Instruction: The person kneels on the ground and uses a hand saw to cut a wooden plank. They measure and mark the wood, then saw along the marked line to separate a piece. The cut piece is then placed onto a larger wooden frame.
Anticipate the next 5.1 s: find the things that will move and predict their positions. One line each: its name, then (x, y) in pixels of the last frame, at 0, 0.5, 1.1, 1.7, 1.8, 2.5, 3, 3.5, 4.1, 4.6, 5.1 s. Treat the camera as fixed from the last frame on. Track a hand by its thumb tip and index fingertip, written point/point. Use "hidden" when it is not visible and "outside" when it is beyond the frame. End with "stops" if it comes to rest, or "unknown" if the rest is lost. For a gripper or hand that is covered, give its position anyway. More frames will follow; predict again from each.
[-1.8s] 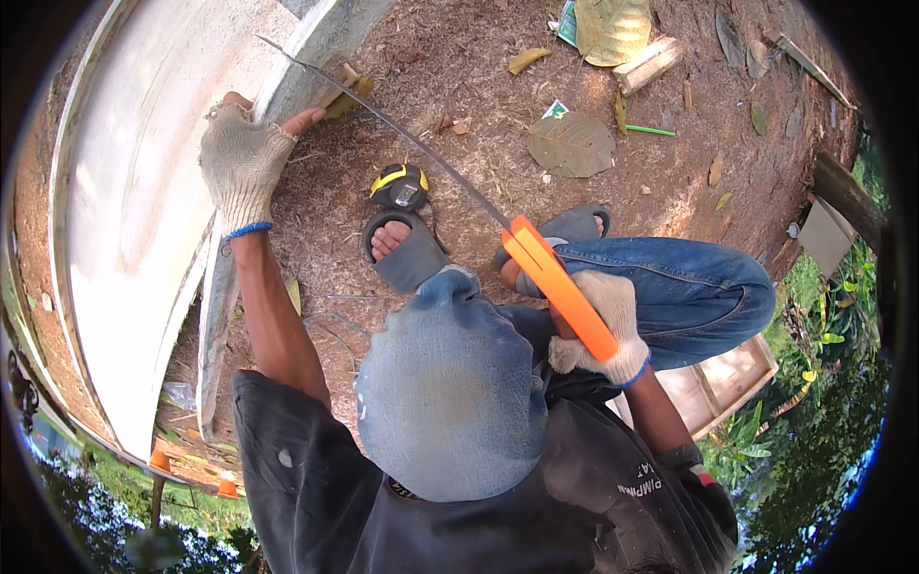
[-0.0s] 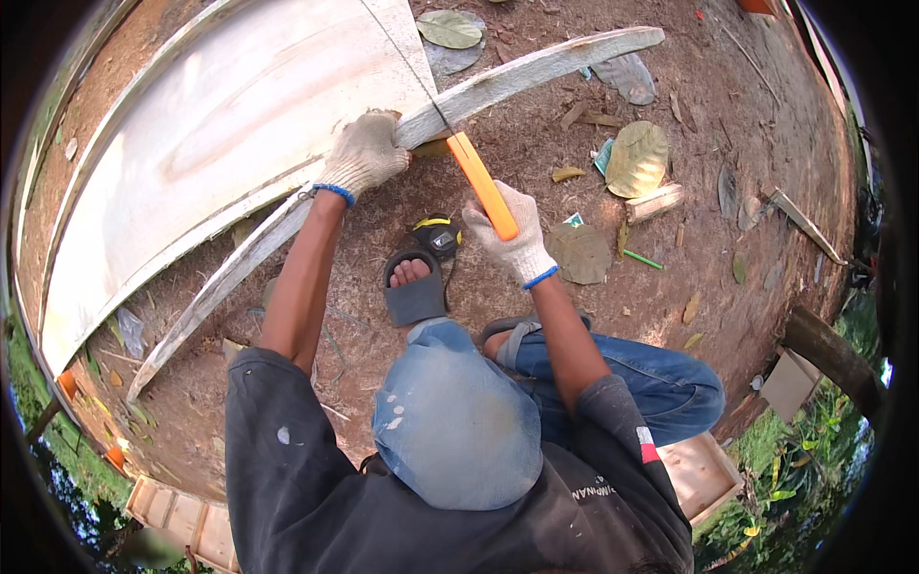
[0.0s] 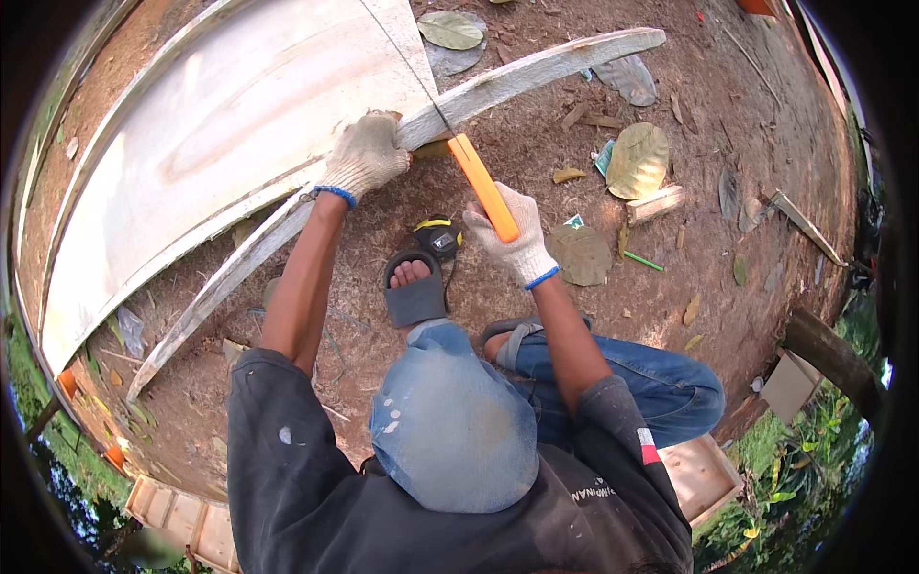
hand saw with orange handle: (458, 142) (459, 143) (479, 189) (488, 183) (505, 220) (479, 154) (462, 131) (475, 144) (530, 275) (531, 291) (510, 240)
left hand: (403, 156)/(392, 129) (406, 139)/(383, 104) (399, 147)/(388, 107) (398, 143)/(389, 108) (397, 146)/(388, 110) (395, 137)/(389, 111) (395, 141)/(395, 107) (399, 143)/(397, 112) (386, 147)/(382, 113) (386, 149)/(383, 111) (392, 144)/(390, 107)
right hand: (467, 213)/(478, 206) (472, 214)/(479, 207) (490, 257)/(501, 255) (498, 276)/(511, 265) (506, 308)/(519, 298) (492, 255)/(505, 246) (492, 228)/(504, 228) (500, 239)/(509, 238) (522, 340)/(535, 330) (520, 334)/(533, 336) (514, 303)/(525, 299)

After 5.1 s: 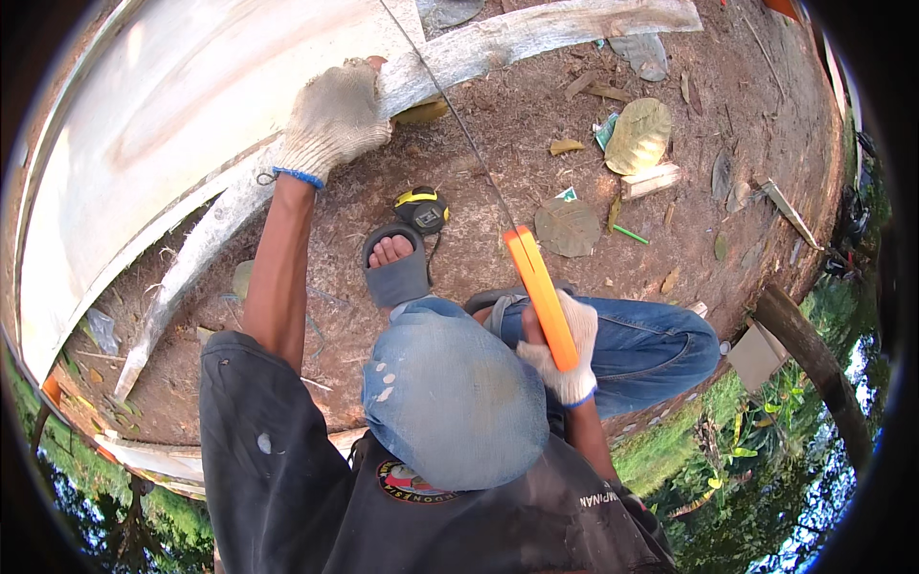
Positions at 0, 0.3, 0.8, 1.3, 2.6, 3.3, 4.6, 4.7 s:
hand saw with orange handle: (515, 232) (527, 273) (534, 278) (531, 241) (547, 269) (499, 145) (515, 153) (548, 267)
long weathered wooden plank: (324, 126) (321, 125) (318, 118) (332, 109) (319, 117) (340, 101) (340, 104) (323, 116)
left hand: (387, 109)/(387, 65) (390, 111)/(377, 61) (396, 97)/(381, 52) (398, 101)/(377, 57) (388, 107)/(366, 68) (397, 106)/(384, 53) (407, 103)/(384, 58) (392, 104)/(365, 62)
right hand: (514, 302)/(525, 297) (520, 343)/(530, 335) (523, 338)/(536, 327) (521, 300)/(533, 295) (535, 318)/(542, 315) (518, 240)/(526, 241) (532, 276)/(548, 271) (552, 331)/(561, 331)

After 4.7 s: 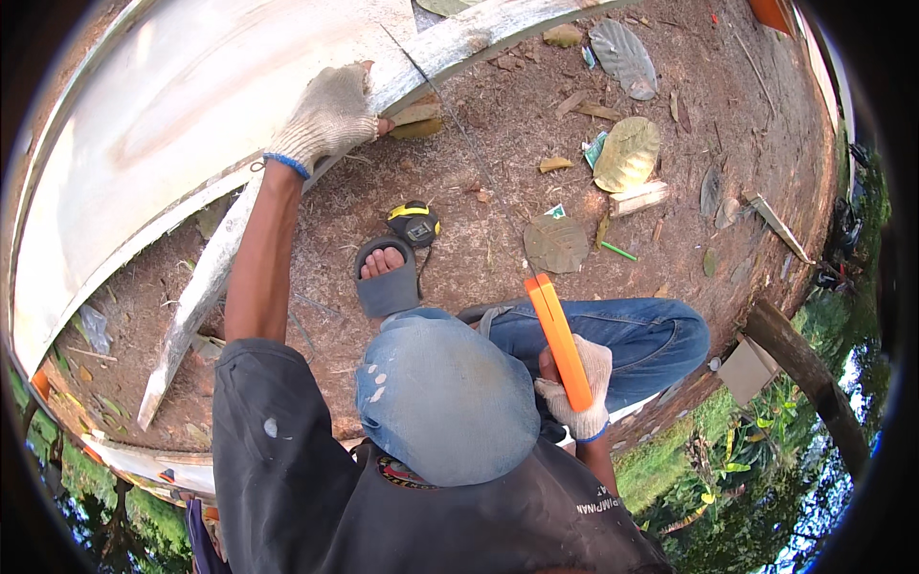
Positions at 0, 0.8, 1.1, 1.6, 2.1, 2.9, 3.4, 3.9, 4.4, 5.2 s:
hand saw with orange handle: (536, 280) (523, 221) (472, 84) (503, 172) (526, 250) (465, 101) (494, 127) (538, 117) (719, 228) (614, 214)
long weathered wooden plank: (319, 129) (329, 120) (350, 111) (329, 123) (322, 128) (332, 117) (288, 196) (308, 171) (338, 177) (307, 192)
left hand: (386, 119)/(361, 77) (395, 117)/(371, 82) (413, 113)/(392, 70) (396, 116)/(375, 74) (383, 115)/(361, 64) (397, 114)/(375, 68) (396, 115)/(394, 88) (425, 116)/(396, 75) (428, 142)/(399, 97) (386, 129)/(365, 101)
right hand: (539, 343)/(548, 343) (523, 299)/(535, 290) (498, 190)/(510, 186) (525, 260)/(535, 257) (527, 309)/(541, 308) (467, 187)/(491, 175) (507, 189)/(512, 187) (573, 214)/(593, 211) (698, 273)/(707, 272) (558, 248)/(579, 240)

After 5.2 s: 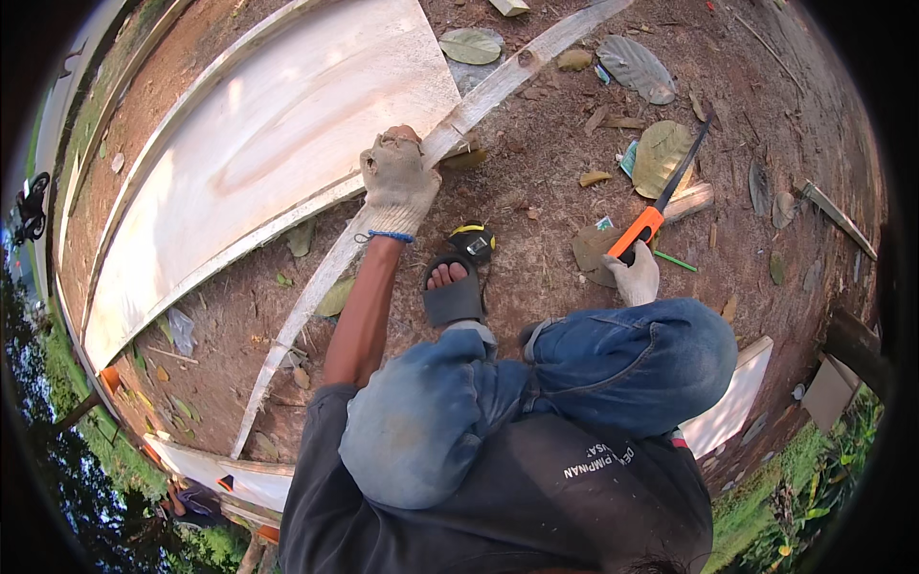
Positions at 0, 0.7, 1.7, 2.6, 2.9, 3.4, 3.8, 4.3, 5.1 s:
hand saw with orange handle: (653, 214) (666, 172) (663, 216) (728, 230) stops
long weathered wooden plank: (373, 218) (370, 214) (340, 246) (440, 240) (428, 256) (435, 238) (454, 240) (450, 234) (501, 187)
left hand: (432, 164)/(410, 143) (446, 162)/(423, 142) (376, 239)/(356, 232) (429, 284)/(403, 245) (392, 288)/(366, 291) (386, 283)/(358, 298) (410, 280)/(379, 295) (404, 265)/(357, 283) (431, 228)/(385, 248)
right hand: (609, 259)/(629, 250) (636, 230)/(645, 227) (612, 233)/(632, 226) (509, 200)/(491, 182) (505, 195)/(493, 187) (515, 185)/(488, 157) (544, 192)/(518, 157) (559, 181)/(540, 141) (627, 147)/(614, 99)

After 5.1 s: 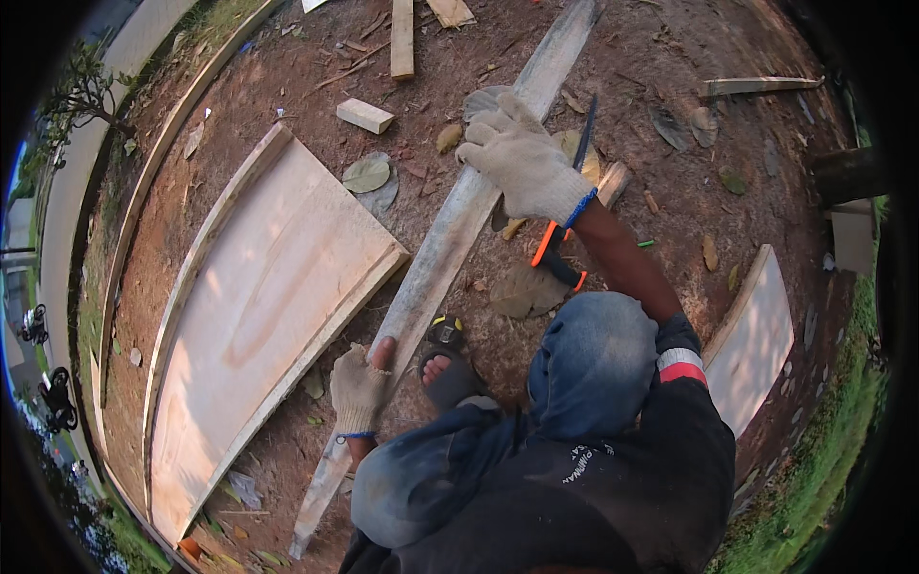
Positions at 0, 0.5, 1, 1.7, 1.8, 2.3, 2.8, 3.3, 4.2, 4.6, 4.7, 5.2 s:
long weathered wooden plank: (425, 284) (415, 317) (448, 291) (438, 318) (435, 321) (399, 398) (409, 381) (408, 328) (466, 322) (465, 318) (466, 315) (456, 303)
left hand: (391, 339)/(370, 367) (396, 352)/(373, 381) (407, 339)/(390, 368) (408, 342)/(395, 371) (409, 342)/(396, 371) (342, 447)/(342, 462) (330, 464)/(338, 451) (258, 483)/(261, 467) (302, 486)/(307, 486) (307, 487)/(316, 478) (309, 486)/(318, 478) (316, 482)/(322, 473)
right hand: (507, 192)/(472, 164) (490, 222)/(461, 198) (523, 193)/(485, 160) (502, 258)/(455, 223) (496, 268)/(451, 239) (502, 263)/(478, 251) (510, 260)/(468, 217) (468, 165)/(468, 108) (581, 196)/(574, 187) (567, 152)/(548, 158) (563, 148)/(545, 153) (572, 106)/(554, 108)

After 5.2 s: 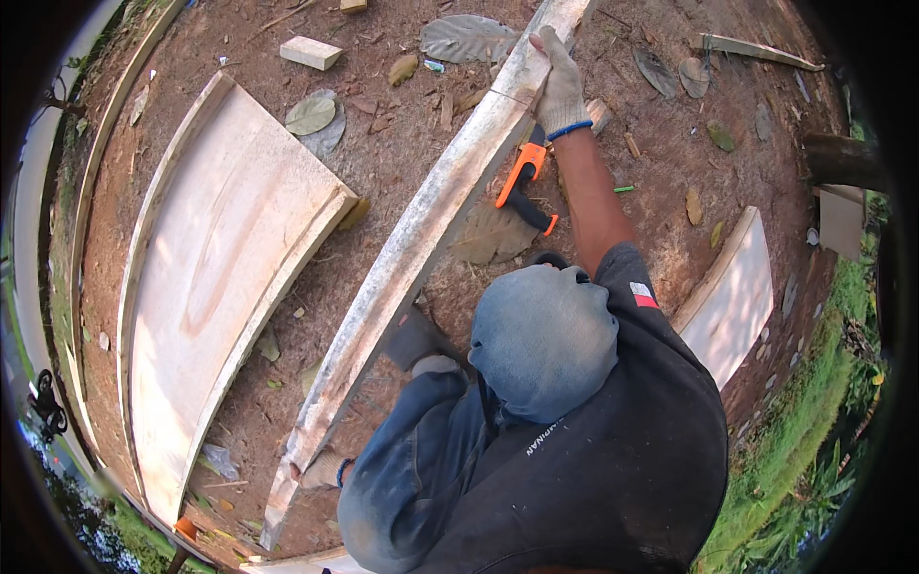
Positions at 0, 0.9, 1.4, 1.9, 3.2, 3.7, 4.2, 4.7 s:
long weathered wooden plank: (409, 251) (375, 261) (265, 253) (437, 323) (430, 337) (440, 341) (407, 315) (424, 368)
short wooden piece with a knot: hidden (600, 72) (388, 71) (282, 131) (289, 129) (286, 129) (286, 129) (310, 131)
left hand: (283, 449)/(289, 437) (287, 444)/(291, 431) (260, 460)/(258, 447) (314, 471)/(313, 456) (321, 459)/(319, 443) (328, 460)/(325, 443) (326, 445)/(323, 425) (343, 444)/(346, 423)
right hand: (547, 35)/(527, 38) (617, 67)/(581, 49) (386, 97)/(387, 111) (276, 160)/(296, 158) (298, 180)/(329, 150) (310, 141)/(329, 99) outside (241, 122)/(239, 68)

